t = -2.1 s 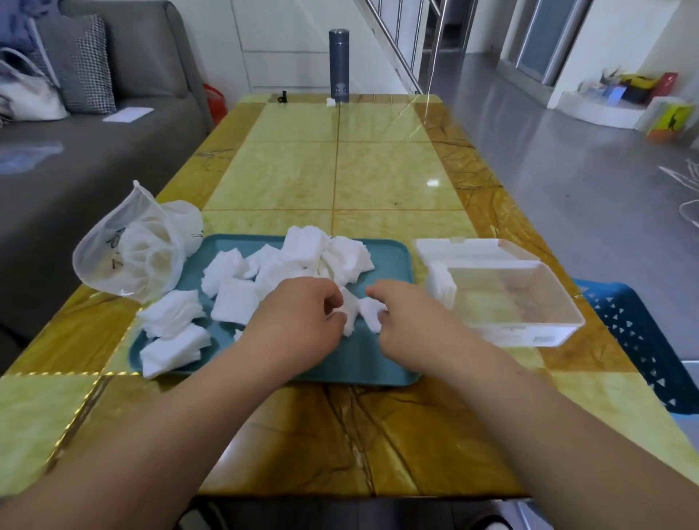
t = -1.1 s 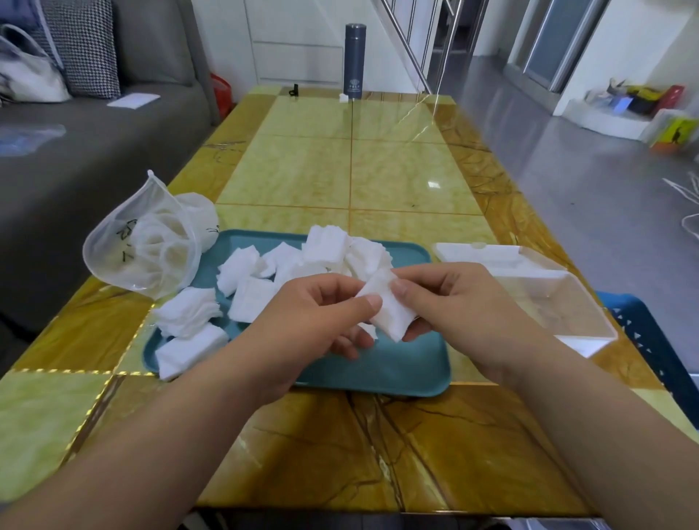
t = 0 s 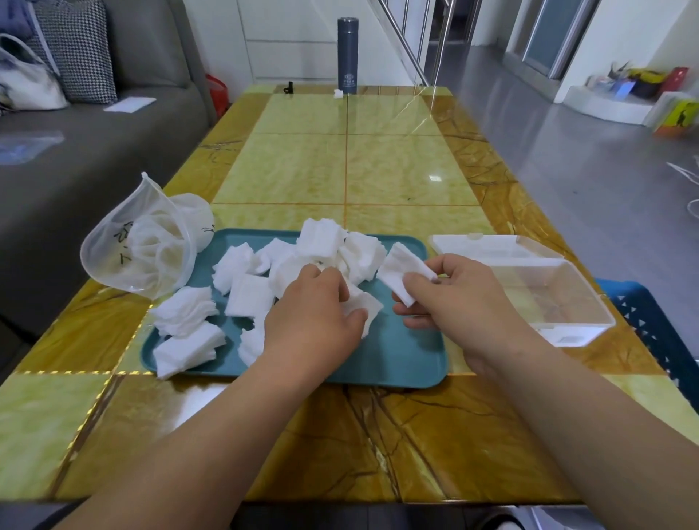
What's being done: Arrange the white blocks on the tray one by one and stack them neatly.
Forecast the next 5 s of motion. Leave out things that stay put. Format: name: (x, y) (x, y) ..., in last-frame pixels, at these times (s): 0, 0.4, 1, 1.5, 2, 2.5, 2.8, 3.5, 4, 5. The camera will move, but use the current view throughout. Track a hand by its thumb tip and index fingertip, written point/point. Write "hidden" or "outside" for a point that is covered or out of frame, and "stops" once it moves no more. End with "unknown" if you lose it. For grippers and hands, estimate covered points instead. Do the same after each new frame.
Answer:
white cotton pad stack: (404, 272) (408, 268) (377, 285) (368, 290) (369, 285) (374, 286) (373, 295) (392, 294) (404, 286) (372, 288)
white cotton pad: (363, 307) (364, 295) (367, 287) (362, 293) (363, 286) hidden hidden hidden hidden hidden
white cotton pad: hidden hidden (349, 319) (349, 319) (349, 319) (350, 314) (350, 311) (351, 306) (357, 304) (362, 286)
left hand: (361, 304)/(346, 296) (352, 294)/(354, 267) (354, 285)/(358, 270) (355, 280)/(348, 278) (355, 277)/(341, 272) (367, 290)/(370, 291) (372, 287)/(376, 281) (349, 291)/(337, 288) (343, 300)/(339, 300) (360, 289)/(358, 279)
right hand: (409, 278)/(409, 278) (412, 273)/(413, 273) (379, 283)/(364, 266) (384, 286)/(360, 276) (368, 310)/(360, 284) (374, 271)/(364, 278) (380, 266)/(356, 285) (389, 284)/(391, 295) (404, 277)/(403, 284) (374, 288)/(357, 273)

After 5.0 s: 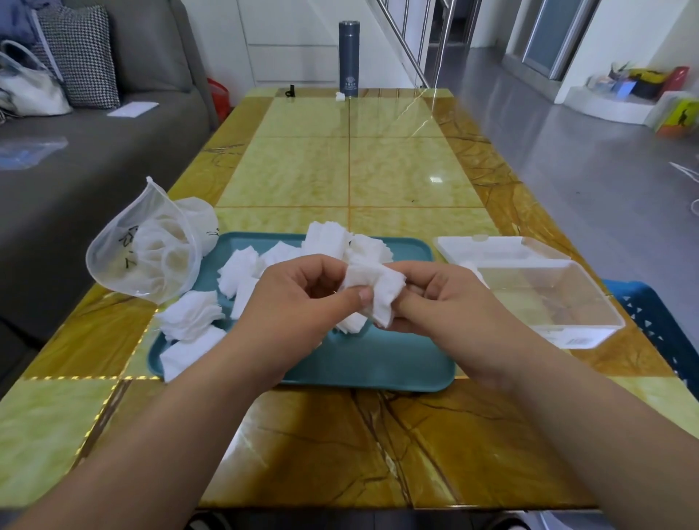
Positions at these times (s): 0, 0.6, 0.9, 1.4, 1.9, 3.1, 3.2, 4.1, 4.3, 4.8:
white cotton pad stack: (380, 291) (383, 290) (392, 285) (522, 254) (519, 280) (484, 279) stops
white cotton pad stack: hidden hidden hidden hidden (358, 303) (347, 301) (342, 296) (363, 289) (369, 274) (354, 283)
left hand: (369, 292)/(366, 282) (369, 302)/(370, 293) (381, 303)/(385, 309) (454, 263)/(442, 250) (483, 289)/(458, 266) (336, 304)/(324, 293) (333, 302)/(323, 289) (337, 280)/(350, 286) (321, 264)/(334, 266) (336, 278)/(339, 274)
right hand: (383, 291)/(365, 276) (393, 298)/(367, 279) (397, 293)/(378, 252) (508, 255)/(507, 252) (501, 274)/(525, 285) (358, 306)/(353, 284) (347, 306)/(348, 282) (367, 293)/(370, 266) (381, 272)/(384, 270) (369, 285)/(355, 275)

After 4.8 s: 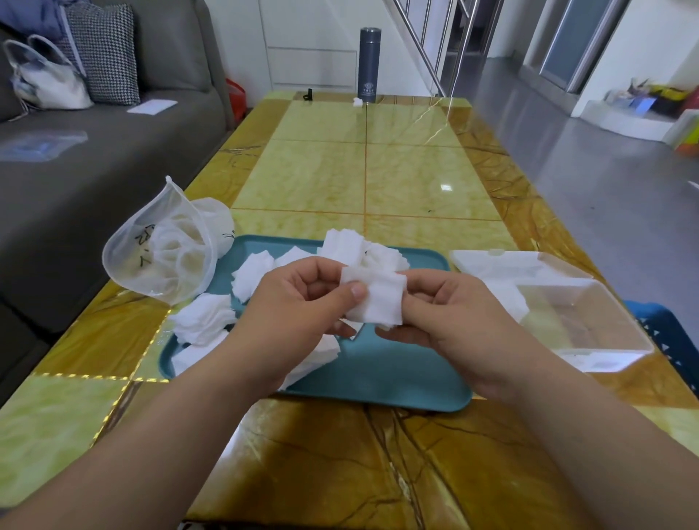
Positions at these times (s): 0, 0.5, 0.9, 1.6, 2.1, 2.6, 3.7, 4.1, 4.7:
white cotton pad stack: (375, 296) (375, 297) (373, 299) (374, 294) (394, 293) (390, 303) (380, 304) (381, 304) (392, 295)
left hand: (356, 290)/(358, 286) (360, 292)/(360, 288) (362, 292)/(340, 289) (361, 294)/(355, 293) (368, 308)/(355, 308) (374, 305)/(373, 288) (369, 292)/(356, 296) (363, 291)/(347, 288) (368, 285)/(388, 290)
right hand: (389, 299)/(375, 288) (395, 294)/(375, 285) (390, 297)/(372, 285) (381, 318)/(370, 286) (400, 277)/(380, 278) (401, 299)/(392, 278) (396, 302)/(378, 286) (385, 305)/(385, 283) (402, 291)/(391, 277)

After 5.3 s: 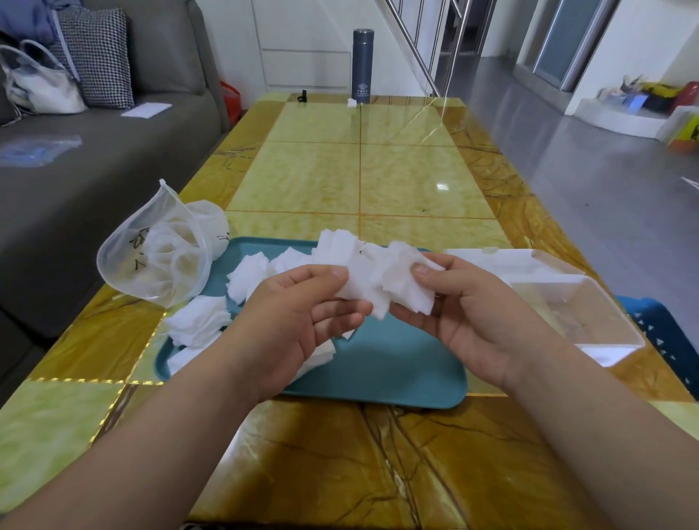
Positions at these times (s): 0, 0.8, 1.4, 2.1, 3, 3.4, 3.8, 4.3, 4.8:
white cotton pad stack: (395, 280) (379, 289) (395, 328) (395, 342) (565, 300) (526, 304) stops
white cotton pad stack: hidden hidden (321, 294) (321, 294) (321, 294) (321, 294) (321, 294) (321, 294) (339, 296)
left hand: (346, 276)/(352, 277) (361, 286)/(357, 289) (390, 339)/(384, 336) (389, 349)/(388, 353) (518, 317)/(501, 273) (513, 324)/(496, 288) (505, 322)/(492, 291) (326, 330)/(306, 309) (334, 332)/(336, 315)
right hand: (412, 274)/(401, 264) (386, 289)/(375, 272) (400, 338)/(389, 329) (411, 362)/(391, 298) (575, 303)/(621, 318) (548, 323)/(563, 330) (564, 325)/(537, 311) (357, 316)/(351, 289) (337, 313)/(343, 294)

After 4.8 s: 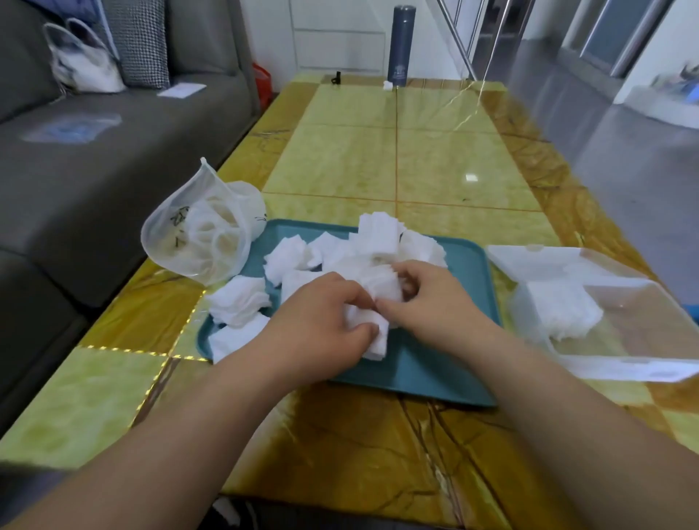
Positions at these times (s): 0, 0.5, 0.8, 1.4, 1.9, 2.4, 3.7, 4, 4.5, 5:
white cotton pad stack: (378, 284) (410, 283) (427, 290) (446, 287) (421, 287) (415, 289) (414, 278) (424, 280) (451, 274) (422, 276)
left hand: (375, 320)/(376, 303) (395, 302)/(395, 268) (410, 287)/(416, 293) (364, 267)/(377, 267) (401, 286)/(405, 279) (404, 285)/(399, 283) (383, 271)/(392, 282) (392, 286)/(396, 286) (348, 253)/(352, 250) (392, 279)/(406, 265)
right hand: (376, 302)/(382, 282) (405, 308)/(410, 298) (437, 299)/(428, 281) (454, 283)/(450, 284) (433, 285)/(415, 275) (434, 271)/(402, 280) (442, 272)/(423, 276) (442, 278)/(436, 278) (461, 271)/(462, 270) (430, 280)/(409, 263)

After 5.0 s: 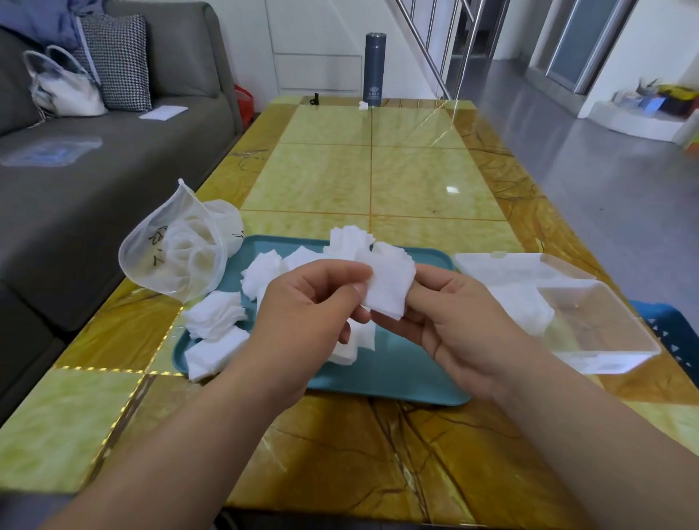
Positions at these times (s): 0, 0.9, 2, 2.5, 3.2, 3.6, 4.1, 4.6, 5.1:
white cotton pad stack: (387, 284) (390, 281) (380, 289) (381, 279) (370, 287) (388, 296) (413, 298) (397, 302) (389, 298)
white cotton pad: (365, 335) (365, 335) (365, 335) (365, 335) (365, 335) (365, 335) (365, 335) (360, 329) (365, 300)
left hand: (356, 287)/(368, 274) (348, 281)/(343, 269) (348, 286)/(350, 285) (364, 282)/(367, 279) (362, 286)/(358, 287) (381, 307)/(382, 308) (359, 320)/(355, 291) (350, 315)/(357, 291) (362, 297)/(370, 292)
right hand: (392, 287)/(372, 272) (397, 288)/(386, 281) (389, 295)/(394, 294) (393, 290)/(389, 279) (386, 275)/(363, 280) (399, 309)/(379, 293) (417, 299)/(414, 295) (402, 301)/(398, 296) (387, 298)/(383, 289)

